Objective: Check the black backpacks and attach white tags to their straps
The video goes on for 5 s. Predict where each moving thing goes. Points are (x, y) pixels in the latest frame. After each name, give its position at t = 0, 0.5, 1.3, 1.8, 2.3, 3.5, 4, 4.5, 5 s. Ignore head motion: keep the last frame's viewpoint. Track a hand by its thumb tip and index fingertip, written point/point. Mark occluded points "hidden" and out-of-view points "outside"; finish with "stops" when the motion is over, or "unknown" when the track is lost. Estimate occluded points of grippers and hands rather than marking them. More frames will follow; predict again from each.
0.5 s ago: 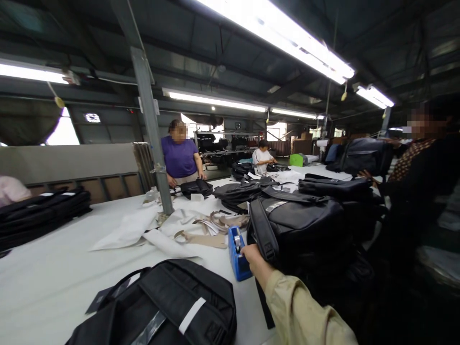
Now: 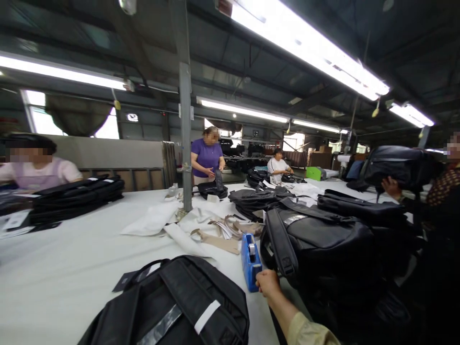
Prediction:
black backpack: (175, 314) (175, 314) (175, 314) (175, 314) (175, 314) (175, 314) outside outside (159, 319)
right hand: (256, 271)/(254, 278) outside outside unknown

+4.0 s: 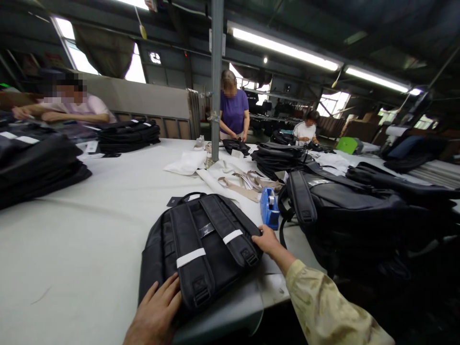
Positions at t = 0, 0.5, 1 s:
black backpack: (201, 249) (190, 244) (191, 222)
left hand: (165, 317)/(188, 289) (155, 224)/(157, 225) (185, 208)/(190, 206)
right hand: (253, 240)/(255, 235) (222, 213)/(227, 210) (203, 202)/(200, 200)

